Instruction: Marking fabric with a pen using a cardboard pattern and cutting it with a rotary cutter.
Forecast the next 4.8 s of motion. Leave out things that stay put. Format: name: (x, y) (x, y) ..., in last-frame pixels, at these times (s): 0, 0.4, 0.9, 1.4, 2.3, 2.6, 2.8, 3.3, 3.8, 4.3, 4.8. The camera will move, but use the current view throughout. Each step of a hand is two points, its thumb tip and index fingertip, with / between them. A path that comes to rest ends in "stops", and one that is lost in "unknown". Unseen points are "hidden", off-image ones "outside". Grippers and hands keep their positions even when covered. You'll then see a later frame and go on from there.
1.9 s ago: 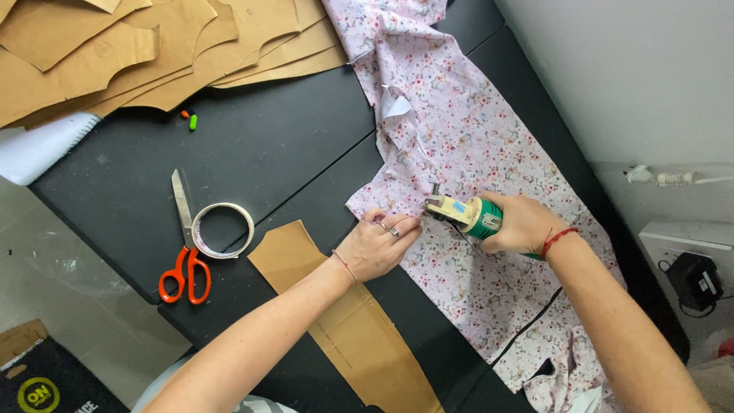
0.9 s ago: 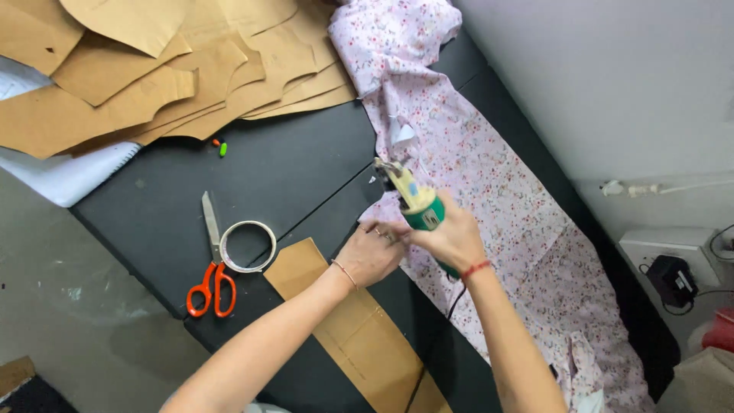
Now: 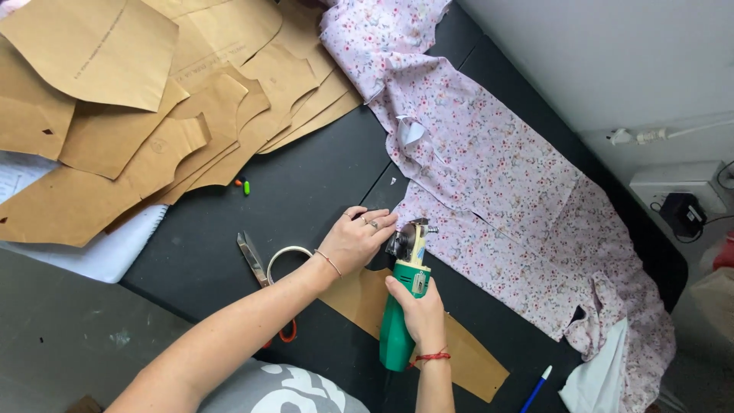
green electric rotary cutter: (407, 287) (417, 268) (398, 276) (400, 247) outside outside outside outside outside (568, 409) (558, 385)
long cut floral fabric panel: (487, 262) (487, 262) (487, 262) (487, 262) (487, 262) (479, 254) (493, 280) (494, 296) stops
bow-shaped floral fabric scrap: hidden hidden (398, 208) (403, 199) (358, 196) stops
left hand: (383, 231)/(394, 227) (385, 231)/(390, 226) (386, 202)/(383, 208) (386, 196)/(389, 199) (481, 355)/(491, 335) (544, 371)/(557, 340) (540, 402)/(555, 379) outside/(515, 397) outside/(534, 406) stops
right hand: (389, 278)/(401, 280) (391, 260)/(411, 260) (387, 259)/(395, 268) (401, 226)/(398, 239) outside outside outside outside outside outside/(559, 397) (547, 408)/(545, 371)

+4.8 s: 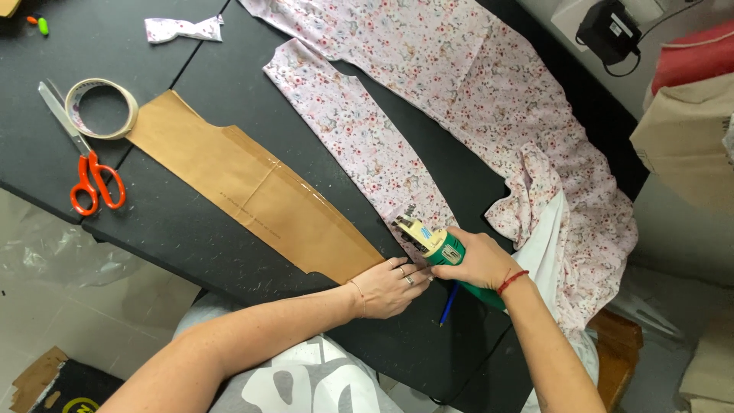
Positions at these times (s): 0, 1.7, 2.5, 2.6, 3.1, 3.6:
green electric rotary cutter: (448, 252) hidden (398, 307) (403, 312) (441, 307) (510, 225)
large floral fabric sheet: (447, 57) (447, 57) (447, 57) (447, 57) (416, 48) (427, 36)
bow-shaped floral fabric scrap: (183, 30) outside hidden hidden hidden hidden
left hand: (412, 299)/(430, 281) outside (305, 107)/(309, 105) (389, 107)/(391, 102) (469, 138)/(462, 132) (475, 122)/(461, 120)

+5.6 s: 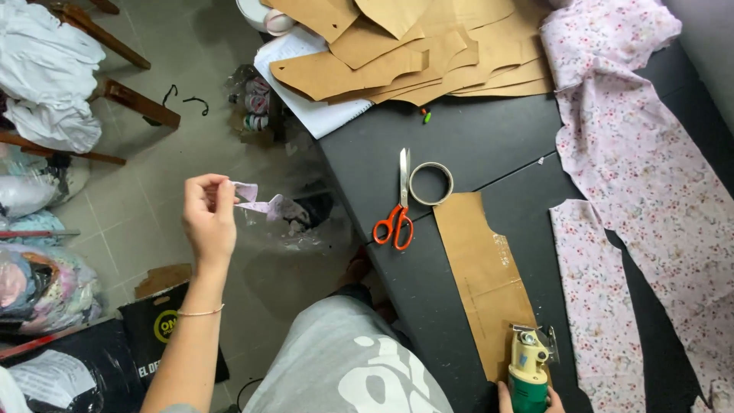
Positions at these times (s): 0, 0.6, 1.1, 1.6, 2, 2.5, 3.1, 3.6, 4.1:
green electric rotary cutter: hidden (532, 379) (537, 392) (537, 392) (530, 397) outside outside outside outside
long narrow floral fabric strip: (255, 201) (264, 208) (373, 162) outside outside outside (542, 390) (530, 375) (517, 368)
left hand: (224, 182)/(223, 183) (253, 202)/(254, 202) (356, 176)/(356, 168) unknown

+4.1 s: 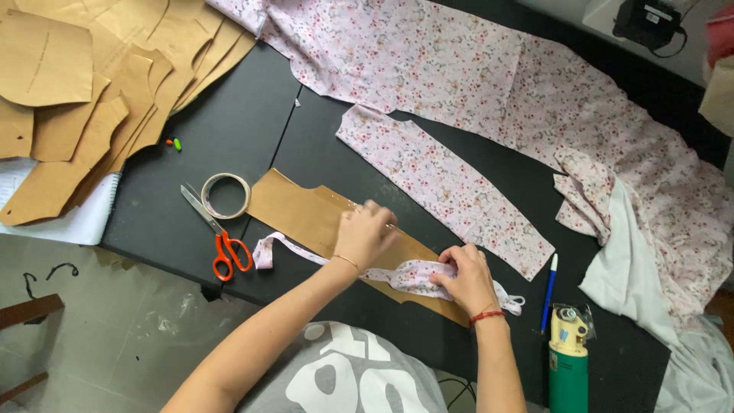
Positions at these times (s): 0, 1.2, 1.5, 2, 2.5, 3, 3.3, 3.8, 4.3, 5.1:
long cardboard pattern piece: (327, 229) (327, 229) (327, 229) (327, 229) (396, 276) (419, 380) outside outside hidden hidden
long narrow floral fabric strip: (396, 275) (416, 275) (418, 269) (420, 267) (402, 258) (447, 378) outside outside outside (397, 262)
left hand: (398, 235)/(391, 224) (397, 276)/(394, 260) (398, 271)/(393, 260) (407, 265)/(399, 258) (379, 253)/(379, 249) outside/(445, 407) outside outside outside (345, 273)/(350, 258)
right hand: (432, 280)/(441, 263) (446, 267)/(451, 264) (475, 279)/(482, 271) (448, 304)/(487, 297) (492, 340)/(496, 339) outside outside outside outside (493, 298)/(511, 285)

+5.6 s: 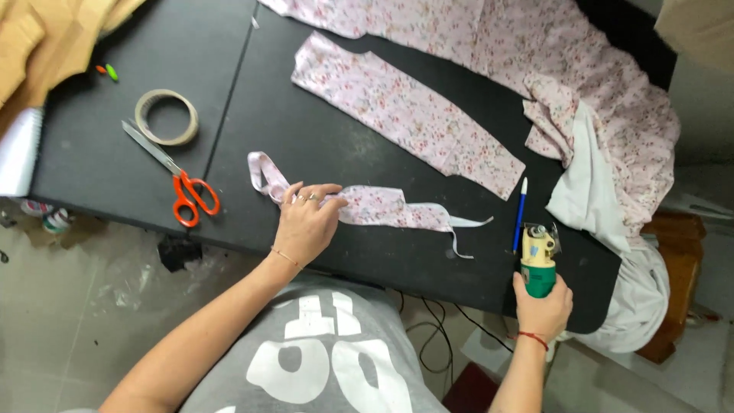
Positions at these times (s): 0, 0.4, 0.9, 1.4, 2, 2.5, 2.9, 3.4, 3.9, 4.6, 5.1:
green electric rotary cutter: (539, 275) (486, 296) (418, 289) (411, 282) (413, 261) (412, 234) (417, 272) (385, 282) (387, 268) (385, 240) (437, 244)
long narrow floral fabric strip: (361, 205) (322, 204) stops
blue pen: (520, 215) (510, 209) stops
left hand: (330, 204)/(340, 206) (380, 235)/(392, 218) (379, 231)/(388, 218) (374, 233)/(385, 212) (375, 228)/(385, 217) (375, 229)/(383, 219) (339, 220)/(353, 214) (349, 223)/(352, 216) (348, 225)/(352, 221) (348, 224)/(350, 219) (360, 216)/(360, 204)
right hand: (518, 277)/(552, 276) (496, 296)/(476, 282) (402, 292)/(419, 281) (394, 282)/(410, 279) (381, 263)/(408, 257) (376, 236)/(403, 230) (396, 281)/(416, 258) (365, 280)/(382, 276) (367, 266)/(385, 263) (353, 238)/(383, 237) (413, 247)/(434, 230)

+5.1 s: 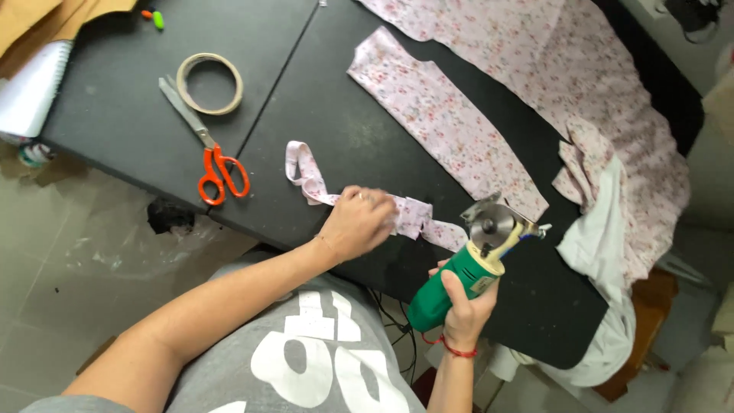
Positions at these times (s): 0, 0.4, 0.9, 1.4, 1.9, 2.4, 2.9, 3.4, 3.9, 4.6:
green electric rotary cutter: (468, 271) (470, 304) (466, 295) (453, 295) (410, 312) (388, 290) (393, 279) (399, 260) (402, 245) (507, 320)
small rectangular floral fabric piece: (413, 217) (426, 202) (400, 43) (379, 65) (383, 53) stops
left hand: (391, 224)/(393, 213) (422, 196)/(421, 192) (395, 40)/(399, 43) (373, 33)/(384, 37) (386, 172)/(393, 180) (361, 228)/(374, 220) (357, 230)/(370, 223) (358, 226)/(368, 222) (359, 226)/(372, 221) (406, 204)/(399, 186)
right hand: (446, 270)/(467, 256) (455, 300)/(470, 290) (446, 292)/(471, 278) (431, 291)/(462, 280) (394, 314)/(409, 307) (373, 288)/(388, 286) (375, 276)/(392, 272) (382, 254)/(399, 248) (373, 239)/(404, 230) (488, 313)/(523, 316)

